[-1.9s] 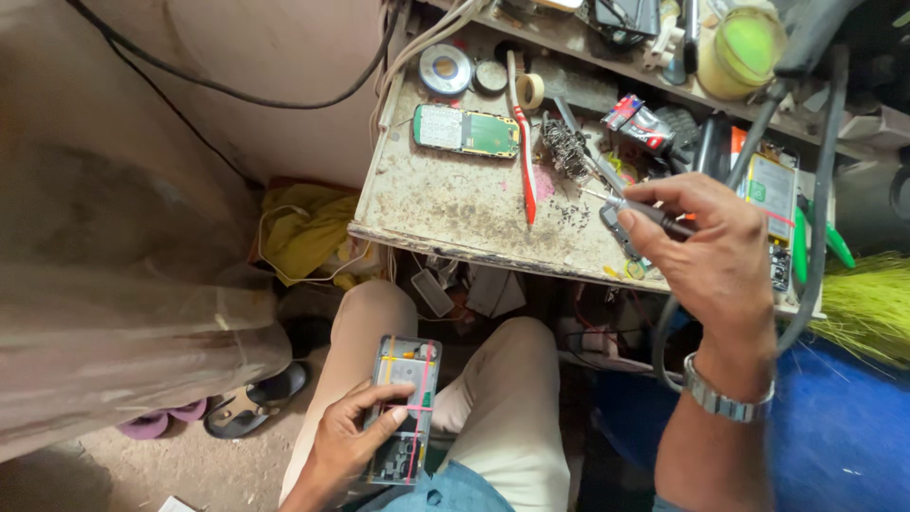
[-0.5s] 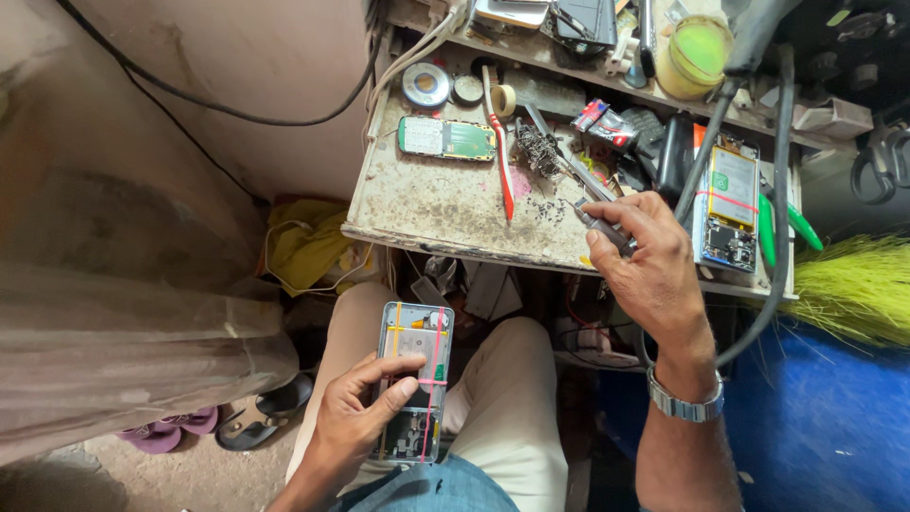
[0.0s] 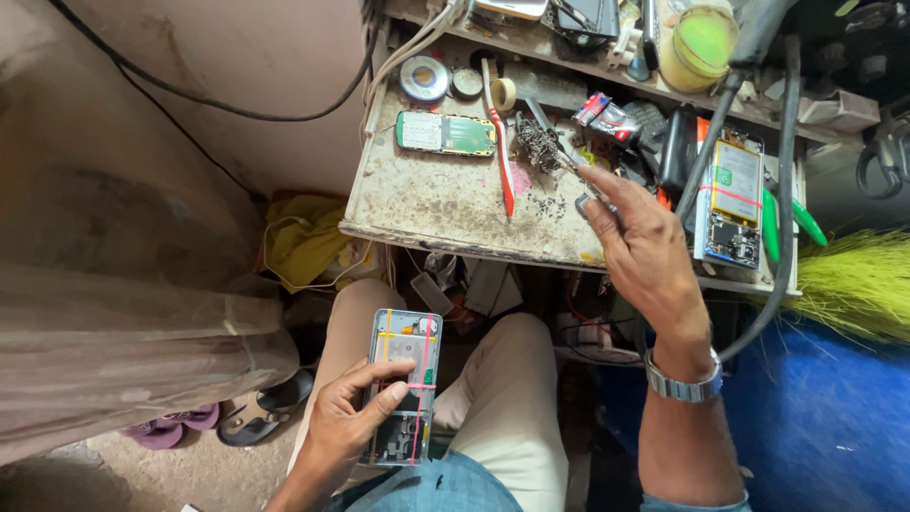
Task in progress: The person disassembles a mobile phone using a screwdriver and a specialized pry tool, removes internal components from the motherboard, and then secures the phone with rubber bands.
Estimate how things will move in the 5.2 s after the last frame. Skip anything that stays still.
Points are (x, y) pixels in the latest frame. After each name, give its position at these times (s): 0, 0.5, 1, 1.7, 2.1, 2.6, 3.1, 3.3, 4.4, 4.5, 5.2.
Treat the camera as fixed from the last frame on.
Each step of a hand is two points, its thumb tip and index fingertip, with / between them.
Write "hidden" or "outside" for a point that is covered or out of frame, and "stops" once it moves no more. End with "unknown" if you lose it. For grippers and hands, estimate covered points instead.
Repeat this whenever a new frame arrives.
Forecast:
opened smartphone with yellow and pink rubber bands: (401, 387) (401, 392) (403, 394) (401, 395) (402, 395) (399, 394) (432, 372) (439, 379) (437, 392) stops
small precision screwdriver: (597, 193) (597, 217) (589, 226) (590, 242) (578, 256) (577, 247) (513, 345) (493, 385) (496, 417) stops
left hand: (400, 392)/(410, 371) (401, 397)/(410, 376) (403, 398)/(410, 377) (401, 401)/(408, 380) (399, 401)/(408, 380) (396, 401)/(406, 379) (428, 377)/(439, 359) (431, 379)/(446, 362) (430, 390)/(443, 386) stops
right hand: (585, 204)/(583, 168) (568, 211)/(571, 202) (558, 221)/(560, 209) (571, 247)/(573, 222) (550, 259)/(564, 235) (547, 250)/(554, 230) (498, 358)/(504, 334) (477, 398)/(485, 372) (475, 423)/(478, 400) stops

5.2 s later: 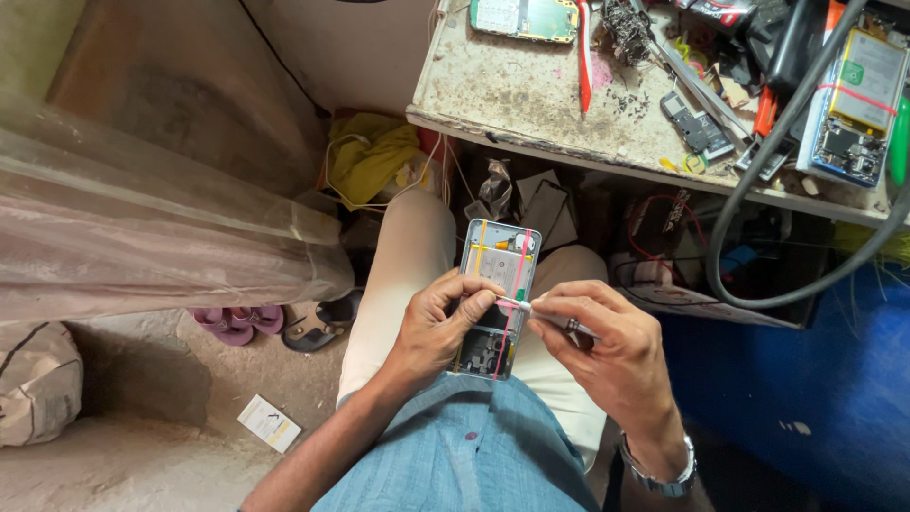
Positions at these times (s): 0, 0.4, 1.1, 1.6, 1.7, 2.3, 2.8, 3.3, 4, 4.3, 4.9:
opened smartphone with yellow and pink rubber bands: (493, 299) (491, 296) (490, 293) (481, 280) (480, 276) (486, 268) (501, 268) (492, 263) (472, 255) (474, 255) (441, 293)
small precision screwdriver: (557, 319) (559, 304) (530, 284) (525, 284) (518, 279) (522, 273) (550, 284) (538, 278) (511, 265) (511, 261) (708, 69)
left hand: (488, 297)/(501, 299) (488, 306)/(500, 287) (481, 314)/(499, 285) (469, 313)/(491, 281) (468, 313)/(491, 278) (463, 321)/(491, 276) (476, 321)/(506, 284) (466, 322)/(492, 281) (445, 311)/(474, 269) (446, 307)/(474, 268) (437, 295)/(450, 281)
right hand: (533, 324)/(537, 302) (537, 306)/(547, 285) (516, 284)/(525, 263) (508, 283)/(521, 261) (508, 281)/(521, 264) (516, 282)/(527, 268) (542, 278)/(548, 259) (521, 277)/(535, 254) (498, 262)/(510, 238) (492, 264)/(505, 240) (678, 62)/(682, 55)

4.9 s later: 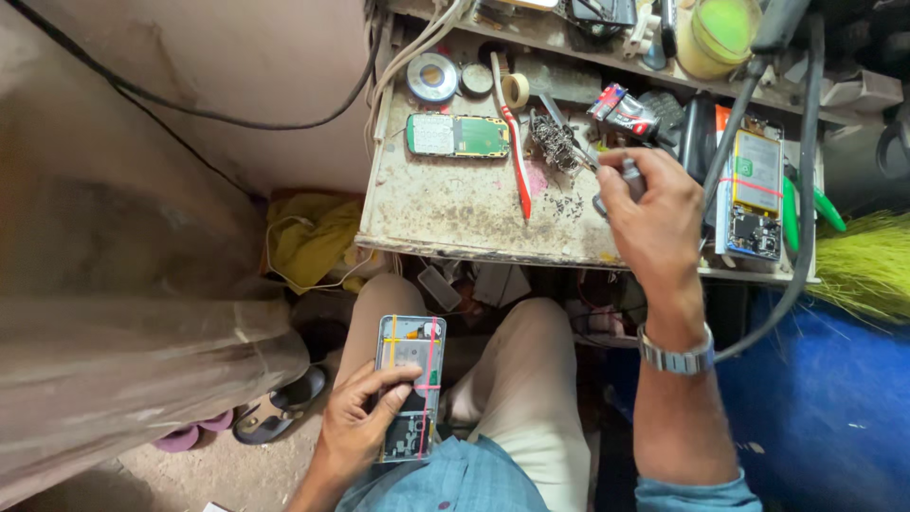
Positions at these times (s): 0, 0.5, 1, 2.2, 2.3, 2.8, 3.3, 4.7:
small precision screwdriver: (630, 175) (609, 163) (600, 150) (630, 141) (630, 162) (603, 196) (610, 190) (589, 216)
right hand: (604, 170)/(606, 160) (591, 167)/(591, 151) (558, 157)/(580, 133) (596, 141)/(600, 147) (593, 163)/(598, 168) (573, 204)/(578, 192) (582, 202)/(588, 187) (576, 219)/(573, 200)

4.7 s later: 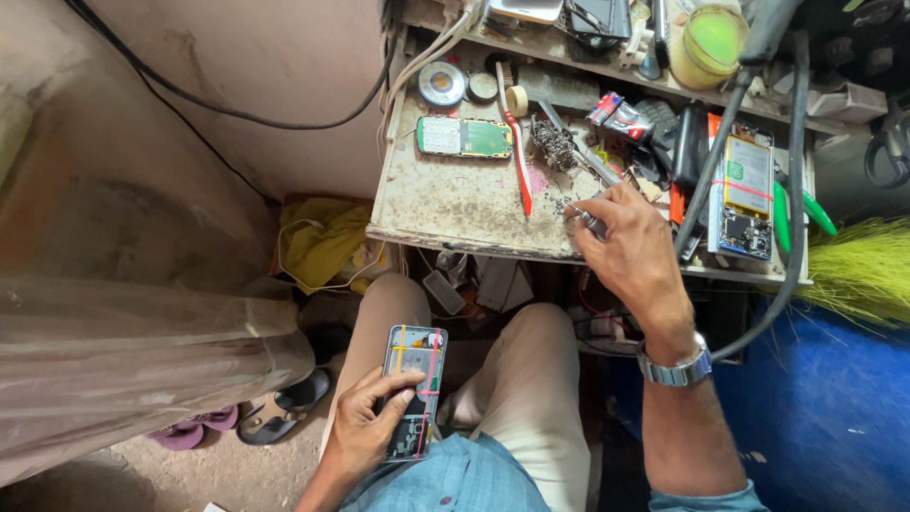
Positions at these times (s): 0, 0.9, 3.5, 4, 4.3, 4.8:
opened smartphone with yellow and pink rubber bands: (412, 393) (410, 394) (398, 321) (394, 383) stops
small precision screwdriver: (590, 222) (597, 219) hidden (554, 303) (556, 180) (595, 197)
left hand: (408, 395)/(419, 380) (407, 396)/(418, 380) (399, 367)/(404, 349) (390, 387)/(397, 372) (398, 391)/(406, 375) (398, 384)/(404, 372)
right hand: (577, 225)/(575, 207) (584, 222)/(576, 208) (437, 297)/(436, 286) (521, 298)/(524, 285) (527, 189)/(524, 185) (721, 449)/(731, 456)

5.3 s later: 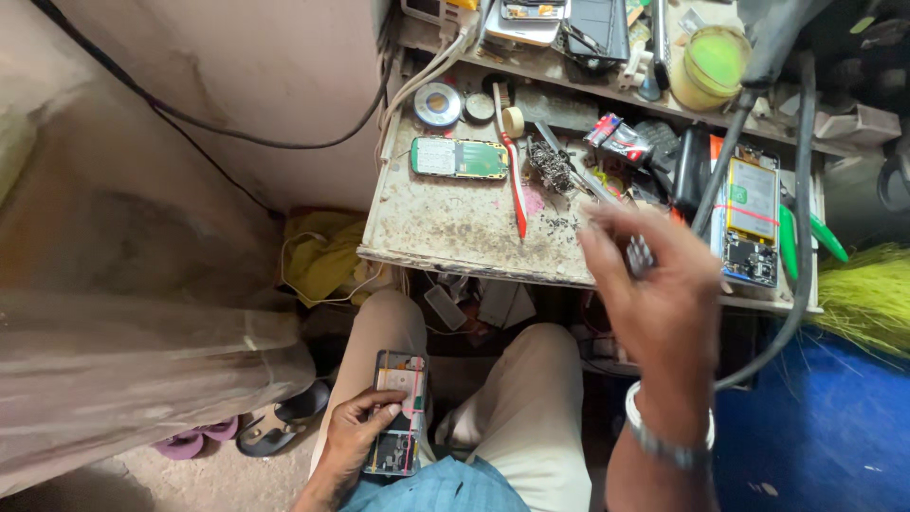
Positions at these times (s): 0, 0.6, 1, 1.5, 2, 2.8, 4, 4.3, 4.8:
small precision screwdriver: (637, 252) (542, 188) (555, 176) (553, 152) (541, 155) (584, 213) (572, 219) (569, 210) (574, 208)
right hand: (594, 246)/(601, 229) (540, 177)/(549, 172) (548, 172)/(558, 159) (543, 160)/(549, 139) (539, 158)/(547, 149) (560, 217)/(556, 204) (557, 219)/(558, 206) (548, 212)/(562, 202) (558, 205)/(571, 205)

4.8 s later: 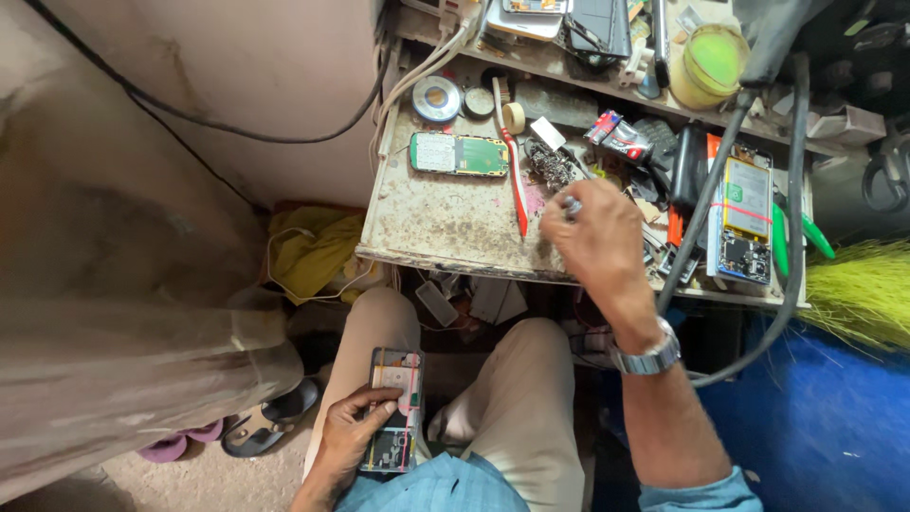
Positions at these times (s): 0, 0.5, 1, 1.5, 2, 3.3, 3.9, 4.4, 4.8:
opened smartphone with yellow and pink rubber bands: (391, 410) (404, 400) (462, 397) (456, 403) (454, 382) (451, 388) (448, 384) (446, 365) (446, 370)
small precision screwdriver: (570, 208) (615, 228) (500, 418) (499, 434) (532, 406) (540, 395) (524, 379) (507, 374) (507, 379)
left hand: (393, 406)/(399, 395) (402, 397)/(409, 386) (454, 391)/(471, 391) (454, 398)/(465, 404) (447, 380)/(459, 375) (450, 398)/(461, 382) (443, 403)/(463, 382) (429, 409)/(454, 382) (415, 418)/(452, 386)
right hand: (554, 204)/(567, 204) (586, 222)/(595, 225) (469, 398)/(475, 392) (470, 415)/(475, 395) (527, 422)/(539, 391) (526, 391)/(534, 374) (511, 377)/(525, 362) (497, 384)/(511, 360) (503, 381)/(508, 361)

